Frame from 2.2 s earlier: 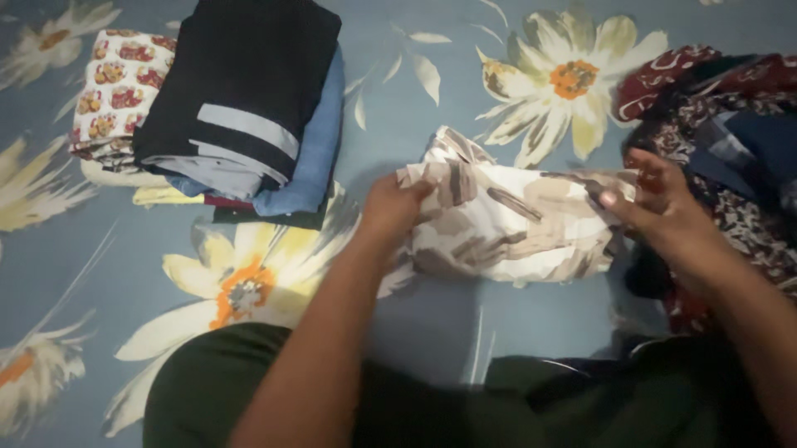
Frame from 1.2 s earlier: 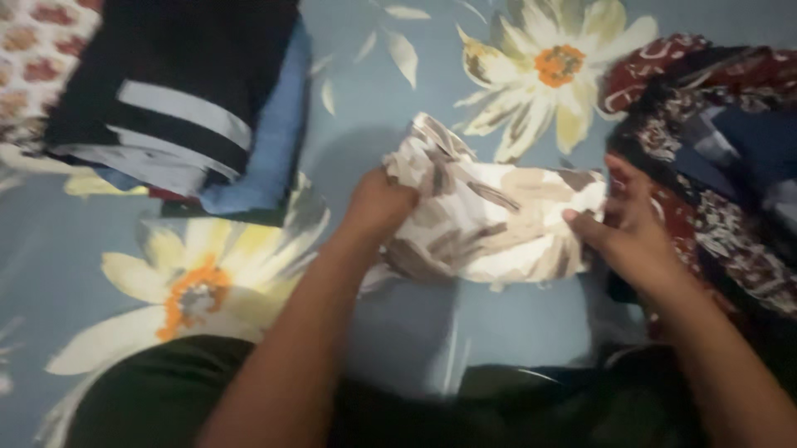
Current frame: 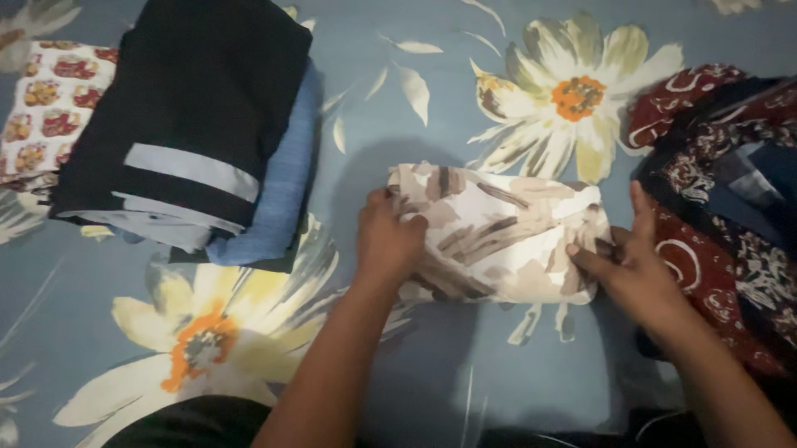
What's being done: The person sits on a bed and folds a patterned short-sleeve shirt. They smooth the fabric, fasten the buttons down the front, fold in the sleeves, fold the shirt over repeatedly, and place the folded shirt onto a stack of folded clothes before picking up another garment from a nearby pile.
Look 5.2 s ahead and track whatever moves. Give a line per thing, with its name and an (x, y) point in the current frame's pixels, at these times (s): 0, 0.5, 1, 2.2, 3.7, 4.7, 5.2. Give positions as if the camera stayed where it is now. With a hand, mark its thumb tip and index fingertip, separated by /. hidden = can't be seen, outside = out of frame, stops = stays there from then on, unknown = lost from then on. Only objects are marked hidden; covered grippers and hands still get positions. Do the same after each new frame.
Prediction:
white and beige patterned shirt: (501, 234) (511, 241) (471, 175) (409, 191) (217, 67) (127, 130) (71, 107)
left hand: (417, 219)/(385, 190) (455, 221)/(458, 228) (419, 179)/(431, 164) (367, 236)/(399, 224) (19, 103)/(55, 73) (34, 198)/(53, 192) (377, 155)/(287, 58)
right hand: (572, 250)/(640, 187) (577, 256)/(633, 198) (578, 222)/(644, 159) (434, 277)/(423, 222) (180, 8)/(190, 23) (75, 110)/(97, 30) (410, 179)/(375, 97)

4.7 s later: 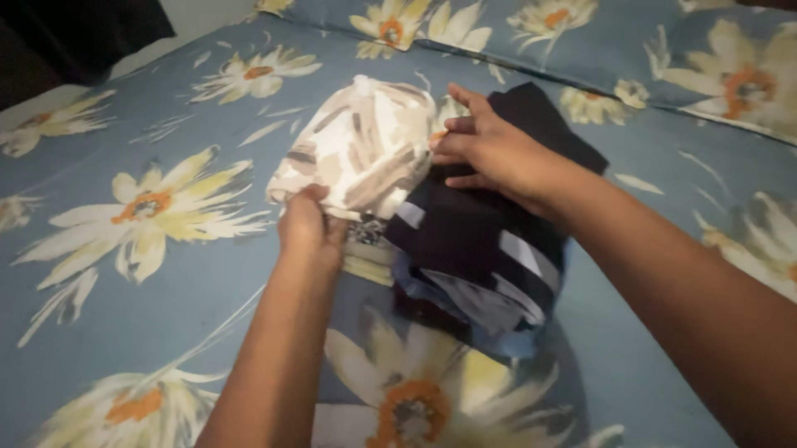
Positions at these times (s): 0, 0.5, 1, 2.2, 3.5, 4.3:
white and beige patterned shirt: (357, 147) (335, 118) stops
left hand: (321, 185)/(319, 181) (746, 272)/(683, 177) outside/(750, 284) outside/(749, 272) (731, 371)/(718, 381) (765, 307)/(708, 239)
right hand: (440, 147)/(456, 93) (738, 295)/(716, 219) outside outside outside outside

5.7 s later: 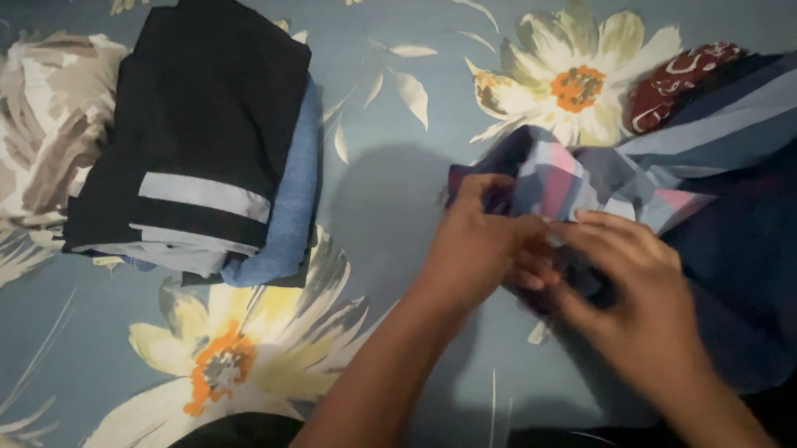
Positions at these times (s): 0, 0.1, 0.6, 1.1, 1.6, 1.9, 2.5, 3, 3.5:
blue plaid shirt: (654, 224) (649, 219) (657, 217) (644, 184) (613, 170) (615, 246) (596, 239) (605, 237) (595, 237)
left hand: (536, 221)/(514, 189) (522, 217)/(513, 184) (522, 247)/(484, 197) (401, 142)/(407, 157) (458, 162)/(454, 150) (524, 341)/(506, 337) (420, 251)/(398, 228) (419, 235)/(414, 211) (420, 186)/(406, 176)
right hand: (548, 287)/(560, 227) (574, 253)/(585, 225) (610, 248)/(589, 244) (718, 180)/(698, 184) outside (661, 290)/(641, 290) (616, 282)/(602, 281) (616, 275)/(603, 275) (627, 264)/(613, 265)

